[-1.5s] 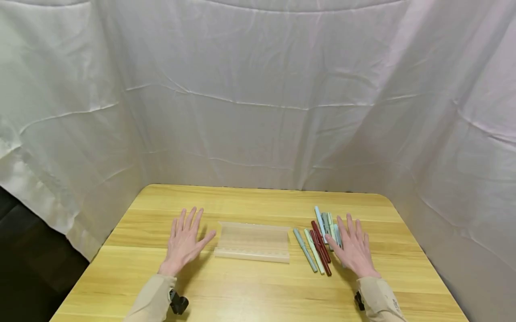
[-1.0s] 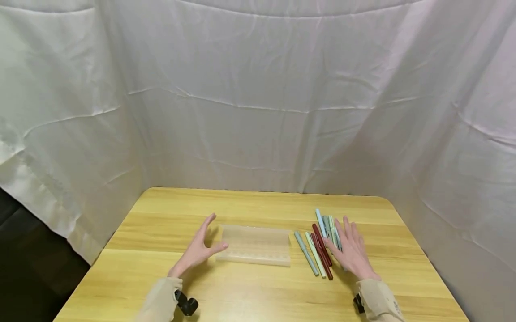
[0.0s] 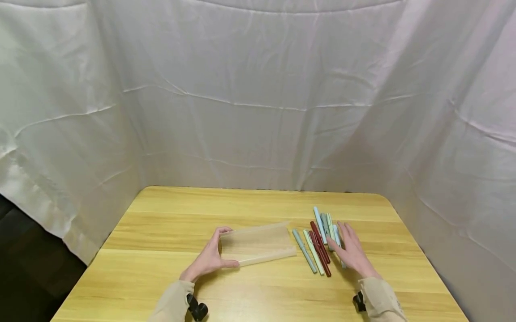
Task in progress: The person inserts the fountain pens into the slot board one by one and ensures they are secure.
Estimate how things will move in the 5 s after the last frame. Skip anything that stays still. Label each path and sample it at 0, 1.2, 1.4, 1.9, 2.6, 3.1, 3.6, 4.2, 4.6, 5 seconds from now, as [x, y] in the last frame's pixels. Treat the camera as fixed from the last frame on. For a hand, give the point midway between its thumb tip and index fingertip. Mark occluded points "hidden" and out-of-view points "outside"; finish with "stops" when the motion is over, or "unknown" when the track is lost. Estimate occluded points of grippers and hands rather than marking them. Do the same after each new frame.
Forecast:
light blue fountain pen: [338, 239] [338, 239] [339, 247] [339, 249] [343, 252] [340, 248] [340, 245] [337, 242] [330, 239] [323, 238]
right hand: [335, 230] [339, 231] [338, 230] [337, 232] [339, 235] [340, 228] [340, 226] [334, 222] [326, 221] [320, 220]

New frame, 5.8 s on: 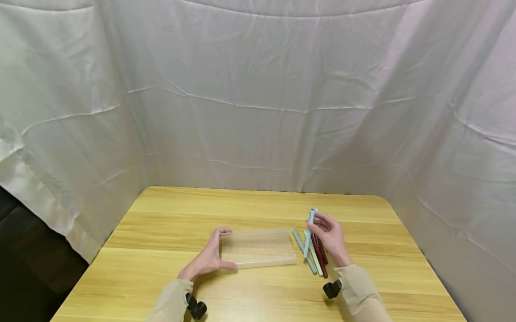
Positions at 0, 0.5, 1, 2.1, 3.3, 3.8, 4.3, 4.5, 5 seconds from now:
light blue fountain pen: [309, 233] [301, 234] [297, 235] [293, 239] stops
right hand: [311, 219] [306, 220] [301, 221] [296, 226] [290, 225] [290, 224] [290, 224] [291, 225] [303, 224]

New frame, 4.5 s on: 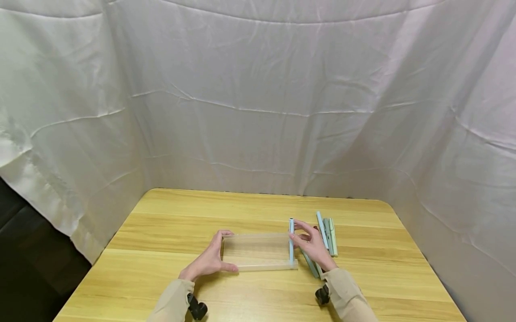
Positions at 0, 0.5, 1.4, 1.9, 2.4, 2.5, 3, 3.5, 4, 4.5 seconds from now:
pale green fountain pen: [333, 236] [333, 236] [333, 236] [333, 236] [334, 239] [335, 241] [337, 248] stops
right hand: [292, 228] [305, 227] [329, 228] [331, 228] [331, 234] stops

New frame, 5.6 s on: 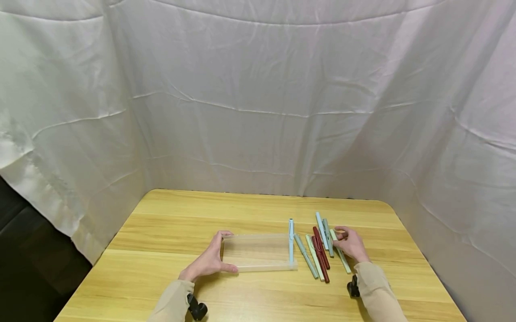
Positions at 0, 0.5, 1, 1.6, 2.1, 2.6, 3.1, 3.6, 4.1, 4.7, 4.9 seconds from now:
pale green fountain pen: [340, 251] [342, 252] [341, 251] [338, 250] [335, 247] [330, 244] [326, 241] [319, 239] [310, 237] [300, 237] [297, 237]
right hand: [336, 236] [336, 235] [336, 235] [334, 233] [328, 227] [324, 224] [320, 224] [315, 222] [310, 221] [302, 218] [300, 217]

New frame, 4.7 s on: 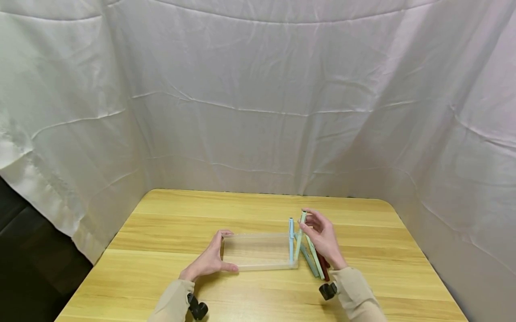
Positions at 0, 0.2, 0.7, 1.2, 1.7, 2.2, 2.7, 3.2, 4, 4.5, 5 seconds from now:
pale green fountain pen: [300, 236] [297, 236] [291, 239] [289, 241] [288, 241] stops
right hand: [302, 217] [300, 217] [295, 221] [291, 224] [289, 227] [288, 229] [283, 231] [284, 228] [284, 227] [284, 227] [289, 224]

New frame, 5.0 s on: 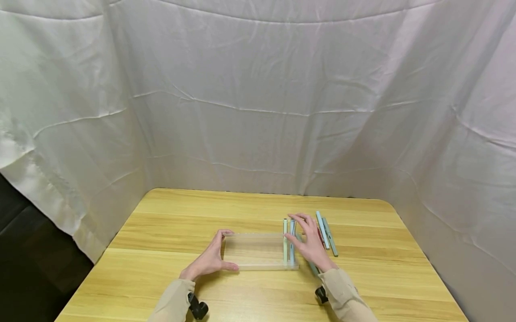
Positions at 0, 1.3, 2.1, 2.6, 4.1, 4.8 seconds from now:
gray-green fountain pen: [331, 237] [331, 237] [334, 246] [334, 247] [336, 254] [334, 252]
right hand: [289, 224] [332, 229] [332, 233] stops

